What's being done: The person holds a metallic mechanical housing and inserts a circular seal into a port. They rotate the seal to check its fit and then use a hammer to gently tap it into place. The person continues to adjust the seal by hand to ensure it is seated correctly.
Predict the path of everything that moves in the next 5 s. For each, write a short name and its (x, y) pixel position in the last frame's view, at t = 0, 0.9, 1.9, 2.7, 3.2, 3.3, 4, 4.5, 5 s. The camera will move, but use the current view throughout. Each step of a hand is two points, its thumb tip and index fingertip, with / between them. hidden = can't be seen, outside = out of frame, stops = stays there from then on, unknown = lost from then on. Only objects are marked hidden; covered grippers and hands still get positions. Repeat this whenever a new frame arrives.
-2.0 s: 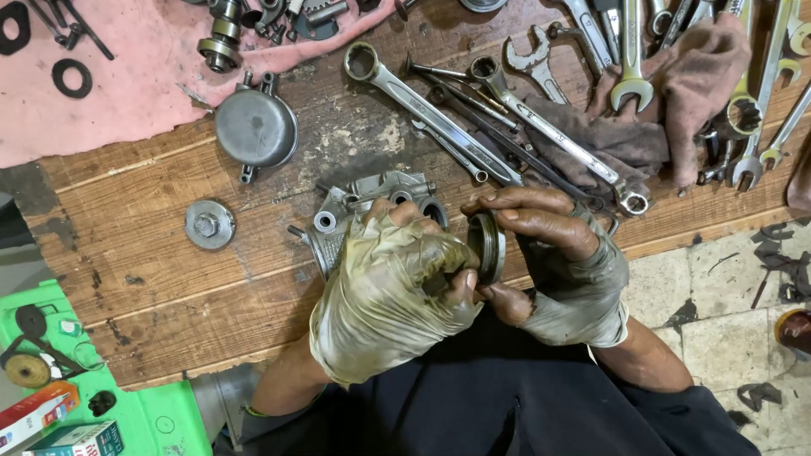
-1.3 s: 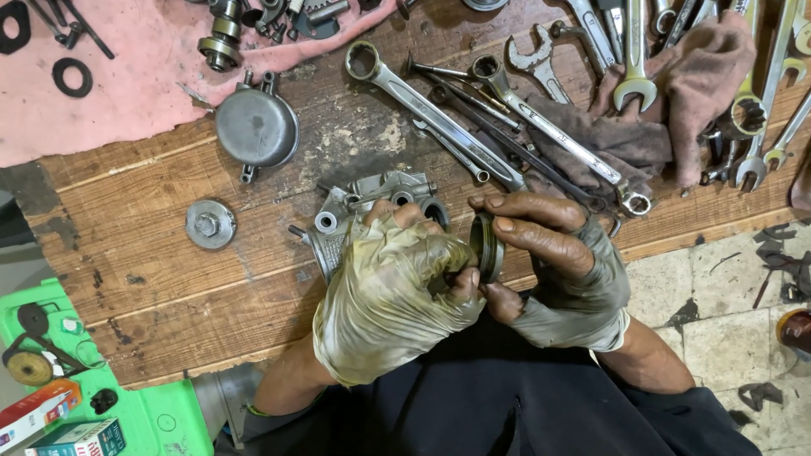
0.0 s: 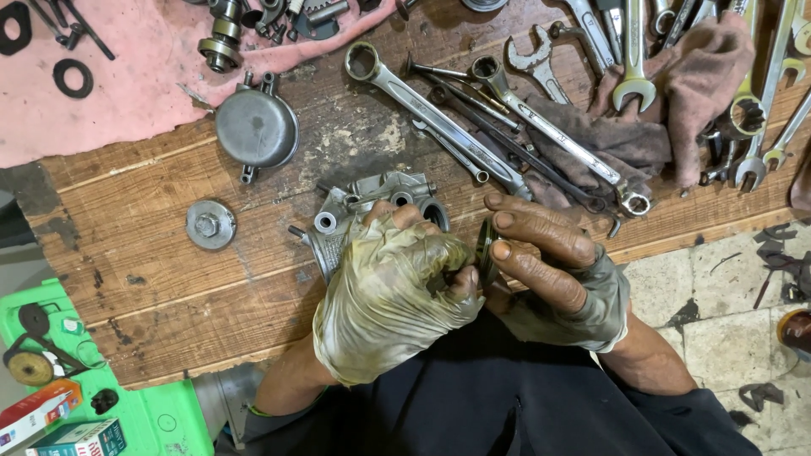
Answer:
grey metal cylinder head housing: (376, 234) (377, 235) (366, 243) (348, 239) (346, 237) (346, 238) (347, 239) (352, 241) (352, 243)
round metal cap with seal: (487, 252) hidden (436, 226) (425, 231) stops
left hand: (403, 223)/(413, 238) (466, 263)/(439, 255) (371, 207)/(385, 167) (339, 195)/(363, 178) stops
right hand: (484, 283)/(500, 250) (476, 285)/(489, 270) (446, 247)/(431, 202) (431, 253)/(421, 206) (433, 257)/(423, 207) (435, 255)/(425, 207) (430, 256)/(420, 203) (437, 257)/(416, 211) (434, 255)/(418, 201)

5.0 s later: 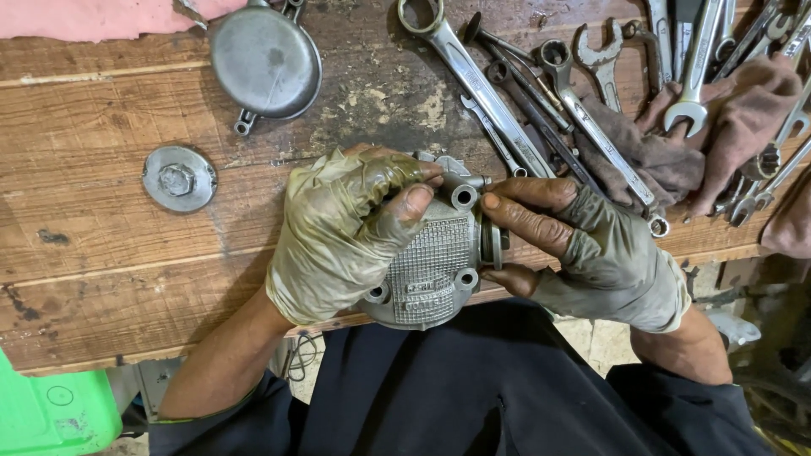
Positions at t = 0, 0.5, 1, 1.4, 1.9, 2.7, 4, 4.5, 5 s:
round metal cap with seal: (493, 238) (496, 237) (518, 236) (500, 241) (492, 245) (492, 238) (554, 248) (502, 245) (497, 245)
right hand: (487, 262)/(492, 201) (487, 270)/(491, 197) (499, 257)/(501, 208) (490, 259)/(498, 211) (484, 257)/(486, 217) (485, 270)/(498, 191) (567, 288)/(553, 186) (488, 262)/(496, 216) (487, 253)/(489, 223)

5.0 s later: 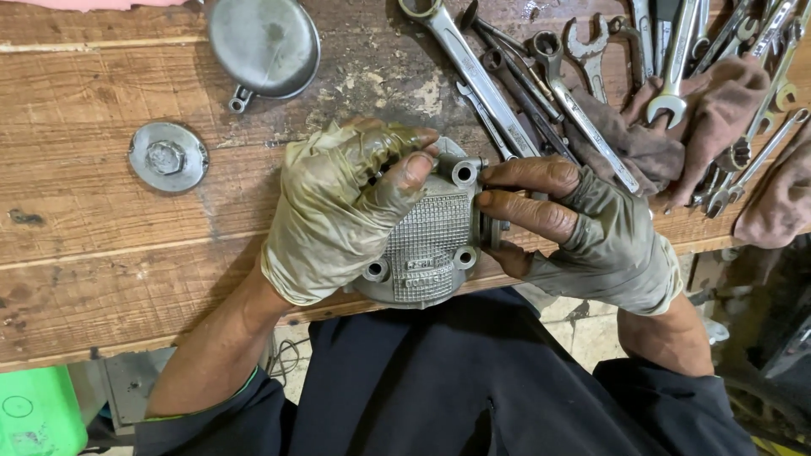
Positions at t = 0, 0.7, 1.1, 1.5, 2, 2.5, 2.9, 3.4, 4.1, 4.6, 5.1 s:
round metal cap with seal: (492, 223) (491, 217) (499, 211) (520, 192) (494, 211) (515, 207) (498, 226) (493, 224) stops
right hand: (482, 233)/(485, 199) (477, 243)/(490, 180) (492, 241)/(496, 169) (535, 211)/(526, 150) (487, 246)/(501, 180) (498, 235)/(519, 182) (486, 242)/(495, 194) (483, 242)/(491, 191) (480, 238)/(489, 184) (476, 246)/(492, 180) (476, 253)/(500, 168)

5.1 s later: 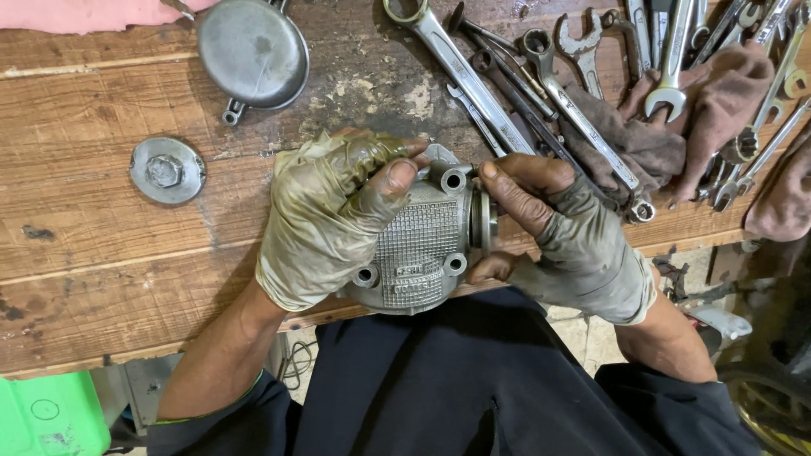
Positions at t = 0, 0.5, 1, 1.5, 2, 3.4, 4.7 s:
right hand: (470, 256)/(489, 172) (475, 257)/(487, 177) (478, 237)/(479, 190) (480, 243)/(481, 182) (481, 244)/(480, 174) (479, 255)/(480, 179) (477, 257)/(480, 184)

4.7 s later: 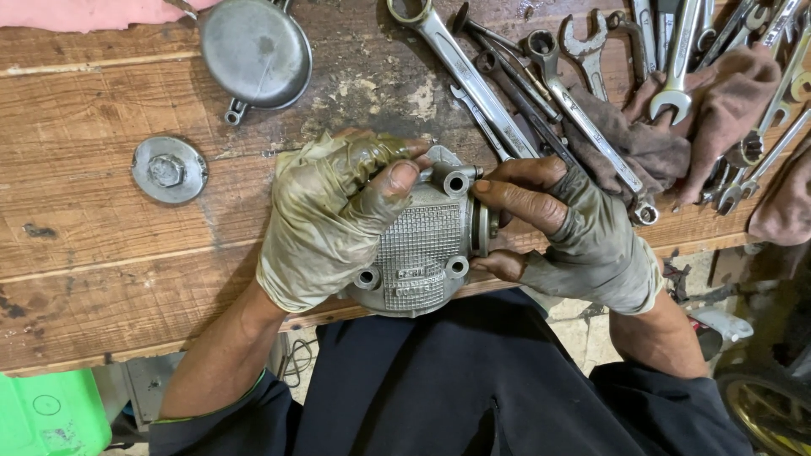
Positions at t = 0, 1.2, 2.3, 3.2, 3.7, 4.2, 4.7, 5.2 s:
round metal cap with seal: (483, 225) (482, 225) (483, 226) (485, 225) (500, 220) (547, 222) (509, 220) (492, 223)
right hand: (479, 260)/(483, 187) (480, 257)/(484, 180) (477, 261)/(484, 186) (482, 258)/(487, 184) (501, 252)/(505, 180) (577, 253)/(530, 185) (507, 262)/(533, 182) (481, 257)/(502, 185)

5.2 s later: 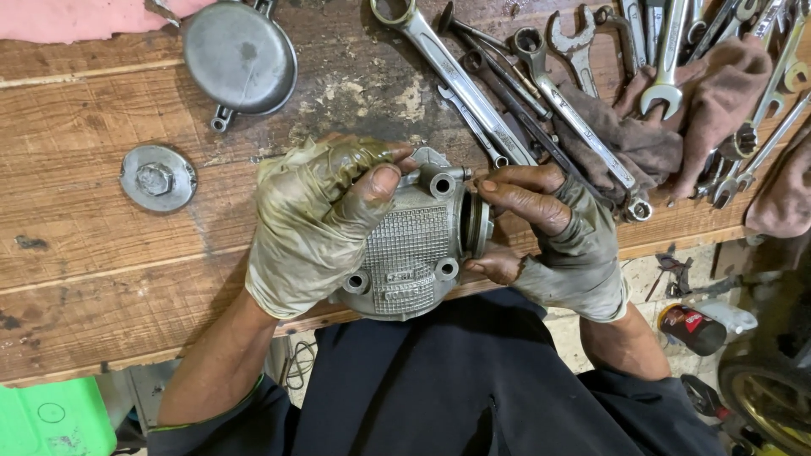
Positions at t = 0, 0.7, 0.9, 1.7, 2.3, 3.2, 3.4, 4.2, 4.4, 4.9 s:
right hand: (470, 260)/(487, 187) (469, 257)/(478, 185) (468, 256)/(479, 183) (464, 257)/(479, 187) (469, 258)/(486, 183) (483, 221)/(478, 201) (488, 221)/(478, 200) (475, 249)/(482, 194) (477, 245)/(482, 193) (471, 256)/(486, 189)

